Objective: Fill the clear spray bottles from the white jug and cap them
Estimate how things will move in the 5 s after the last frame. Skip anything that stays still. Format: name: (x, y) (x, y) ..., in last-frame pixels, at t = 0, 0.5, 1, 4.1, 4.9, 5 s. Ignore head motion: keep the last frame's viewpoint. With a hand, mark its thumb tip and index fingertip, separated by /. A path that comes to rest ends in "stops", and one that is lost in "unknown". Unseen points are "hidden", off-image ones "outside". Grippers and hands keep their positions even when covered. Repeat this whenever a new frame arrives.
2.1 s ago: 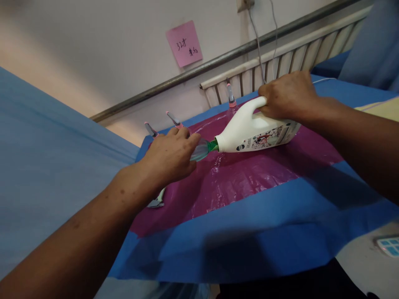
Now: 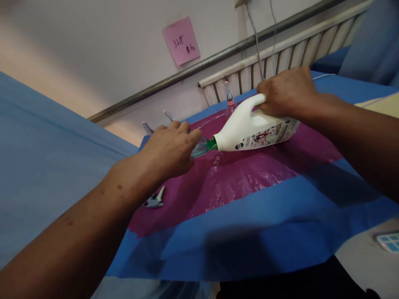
white jug with green spout: (256, 128) (256, 127) (257, 126) (284, 99) stops
clear teal spray bottle: (198, 148) (199, 145) (201, 143) (222, 159) (215, 159) (214, 159)
grey and pale green spray head: (155, 200) (155, 200) (155, 200) hidden (144, 134) (178, 74)
left hand: (188, 154)/(197, 140) (188, 151)/(199, 137) (188, 147)/(202, 132) (230, 169)/(212, 148) unknown
right hand: (258, 103)/(263, 98) (258, 104)/(265, 98) (261, 101)/(267, 97) (148, 212)/(149, 216) (145, 141)/(108, 111) (155, 111)/(139, 64)

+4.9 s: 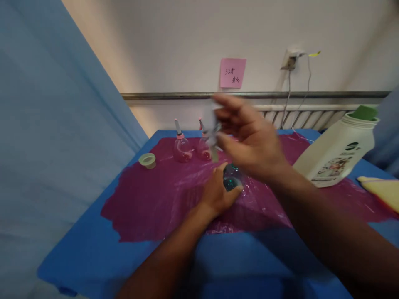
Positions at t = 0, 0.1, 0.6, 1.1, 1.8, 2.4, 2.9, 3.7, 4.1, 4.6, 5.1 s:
grey and pale green spray head: (213, 129) (264, 95) (256, 140) (251, 159) (246, 162) (244, 163) (242, 163) stops
right hand: (210, 135)/(200, 99) (242, 114)/(251, 77) (246, 150)/(251, 127) (245, 167)/(243, 152) (242, 170)/(241, 155) (236, 170)/(240, 155) (249, 164)/(249, 144) (240, 170)/(243, 148) (240, 170)/(242, 150) (243, 168)/(243, 148) (241, 169)/(245, 146)

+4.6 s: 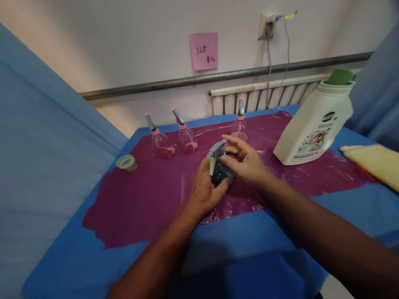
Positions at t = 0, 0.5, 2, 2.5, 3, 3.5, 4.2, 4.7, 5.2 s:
clear teal spray bottle: (221, 173) (221, 172) (232, 170) (211, 143) (207, 141) (207, 137) stops
grey and pale green spray head: (216, 152) (217, 152) (232, 139) (211, 115) (208, 115) stops
clear pink spray bottle: (239, 130) (239, 130) (239, 130) (239, 130) (239, 130) (239, 130) (237, 134) (219, 163) (216, 171)
grey and pink spray head: (241, 109) (241, 109) (241, 109) (241, 109) (241, 109) (241, 109) (242, 109) (219, 132) (216, 144)
left hand: (225, 178)/(219, 156) (226, 178)/(220, 156) (223, 179)/(222, 160) (222, 180)/(228, 175) (219, 179)/(225, 176) (220, 179)/(226, 177) (215, 177)/(222, 175) (221, 174)/(208, 151) (227, 178)/(217, 161)
right hand: (220, 160)/(221, 138) (219, 161)/(222, 135) (226, 155)/(233, 144) (205, 127)/(213, 119) (202, 130)/(209, 120) (246, 118)/(256, 106) (236, 119)/(241, 112) (213, 148)/(219, 130) (210, 162)/(220, 139)

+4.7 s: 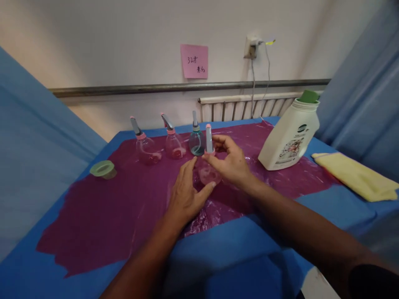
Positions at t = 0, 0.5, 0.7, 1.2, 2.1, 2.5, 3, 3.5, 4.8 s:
clear pink spray bottle: (208, 169) (208, 178) (208, 179) (207, 179) (208, 180) (207, 181) (207, 181) (208, 181) hidden
grey and pink spray head: (209, 140) (206, 151) (207, 152) (205, 154) (207, 161) (211, 163) (213, 161) (216, 162) (145, 193)
left hand: (211, 181)/(198, 158) (216, 185)/(206, 167) (217, 185)/(207, 167) (219, 185)/(208, 168) (218, 185)/(211, 168) (219, 186)/(211, 172) (219, 186)/(210, 168) (219, 186)/(211, 168) (229, 191)/(217, 168)
right hand: (203, 155)/(209, 137) (200, 169)/(210, 146) (202, 169)/(212, 146) (207, 169)/(211, 142) (209, 170)/(212, 145) (209, 172)/(213, 143) (208, 170)/(212, 144) (211, 173)/(209, 149) (152, 189)/(127, 187)

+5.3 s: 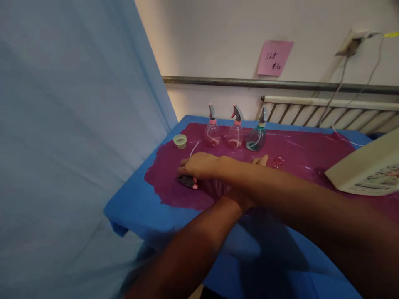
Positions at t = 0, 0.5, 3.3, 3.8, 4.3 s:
white jug with green spout: (371, 168) (371, 168) (354, 146) (334, 149) (327, 150)
clear pink spray bottle: (274, 168) hidden (265, 164) (253, 158) (250, 150)
right hand: (190, 175)/(186, 177) (235, 155)/(223, 143) (381, 139)/(381, 134) (358, 134)/(355, 135) (342, 133)/(344, 133)

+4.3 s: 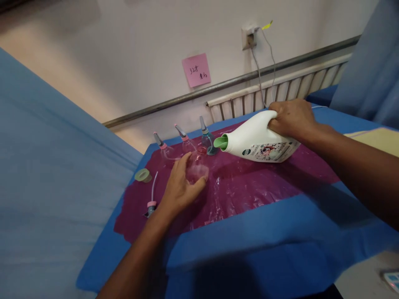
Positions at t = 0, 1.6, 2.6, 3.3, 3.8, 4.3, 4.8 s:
clear pink spray bottle: (197, 167) (197, 158) (200, 157) stops
left hand: (203, 177)/(192, 153) (194, 170)/(197, 147) (193, 170)/(197, 145) (192, 169)/(198, 146) stops

